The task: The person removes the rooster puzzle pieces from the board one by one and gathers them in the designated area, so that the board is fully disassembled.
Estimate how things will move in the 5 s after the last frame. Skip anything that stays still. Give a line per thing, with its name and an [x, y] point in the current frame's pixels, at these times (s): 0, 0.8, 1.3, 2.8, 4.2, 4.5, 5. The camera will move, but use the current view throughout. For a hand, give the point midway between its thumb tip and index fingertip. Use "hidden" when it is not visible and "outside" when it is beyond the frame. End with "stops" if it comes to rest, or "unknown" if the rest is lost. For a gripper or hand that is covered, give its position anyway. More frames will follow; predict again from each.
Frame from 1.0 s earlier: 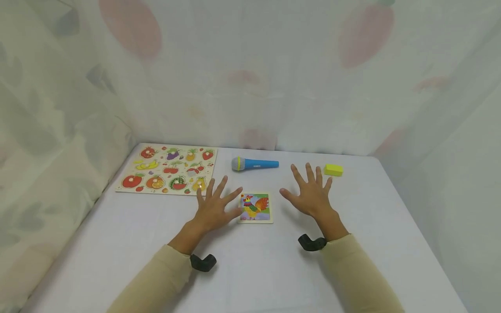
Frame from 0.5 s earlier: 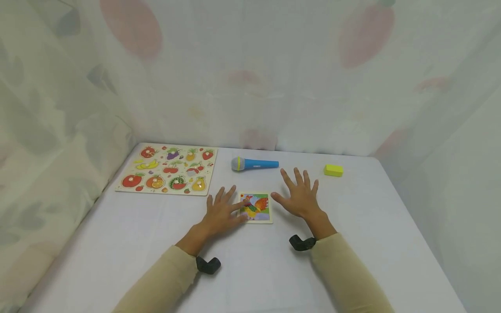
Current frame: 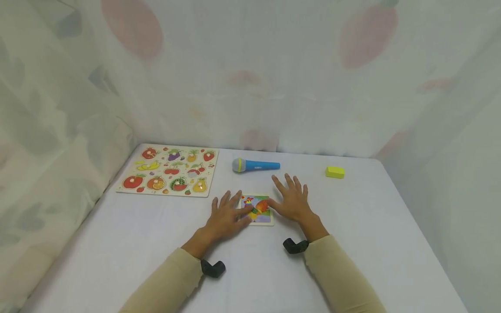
rooster head jigsaw piece: [247, 200] [247, 200] [247, 200] [249, 199] [248, 201] [248, 201] [260, 189]
right hand: [264, 189] [249, 196] [241, 198] [240, 202] [241, 196] [242, 195] [257, 185]

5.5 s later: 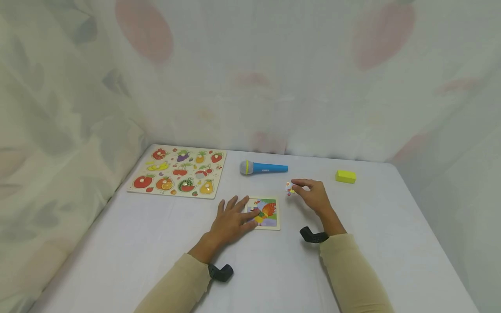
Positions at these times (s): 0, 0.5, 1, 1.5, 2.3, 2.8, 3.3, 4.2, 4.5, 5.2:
rooster head jigsaw piece: [290, 189] [299, 194] [299, 198] stops
right hand: [287, 185] [297, 191] [297, 194] [300, 189] [302, 180] [286, 180] [268, 185] [253, 202] stops

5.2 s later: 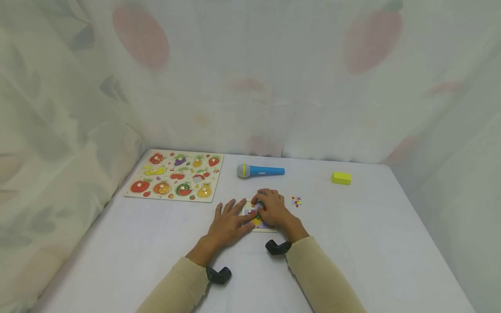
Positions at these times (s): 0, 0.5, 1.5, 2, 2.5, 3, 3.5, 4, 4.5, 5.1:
light blue jigsaw piece: [259, 205] [259, 205] [259, 206] [259, 206] [259, 206] [263, 199] [289, 193] [316, 192] [322, 200] hidden
right hand: [250, 207] [250, 205] [250, 205] [252, 205] [252, 204] [258, 199] [284, 194] [311, 193] [320, 200] [314, 189]

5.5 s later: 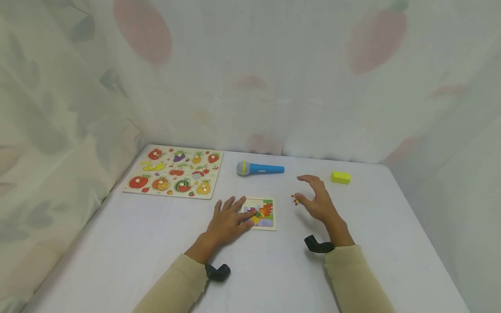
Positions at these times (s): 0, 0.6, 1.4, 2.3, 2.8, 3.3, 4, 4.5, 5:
green and orange jigsaw piece: [268, 204] [268, 204] [268, 204] [268, 204] [268, 204] [268, 206] [268, 205] [274, 196] [302, 192]
right hand: [291, 187] [267, 192] [258, 208] [258, 209] [257, 208] [258, 210] [260, 207] [269, 197] [297, 193]

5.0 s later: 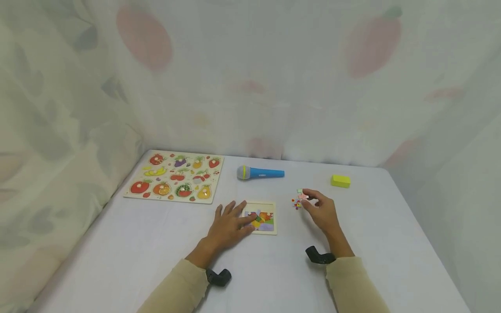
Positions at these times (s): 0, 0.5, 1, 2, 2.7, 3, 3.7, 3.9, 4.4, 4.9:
green and orange jigsaw piece: [302, 195] [334, 194] [347, 203] stops
right hand: [297, 196] [330, 196] [345, 204] [345, 202] [297, 193] [275, 192] [254, 201] [250, 206] [247, 213] [247, 215]

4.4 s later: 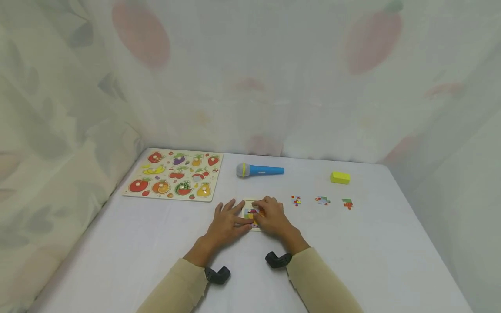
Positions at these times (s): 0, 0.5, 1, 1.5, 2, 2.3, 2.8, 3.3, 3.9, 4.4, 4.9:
purple and yellow jigsaw piece: [250, 213] [250, 213] [250, 213] [251, 212] [267, 206] [282, 207] [298, 213] [298, 221] [299, 223] [299, 223] hidden
right hand: [247, 210] [247, 213] [247, 213] [248, 211] [266, 205] [280, 205] [297, 213] [298, 219] [301, 214] [289, 200] [268, 197]

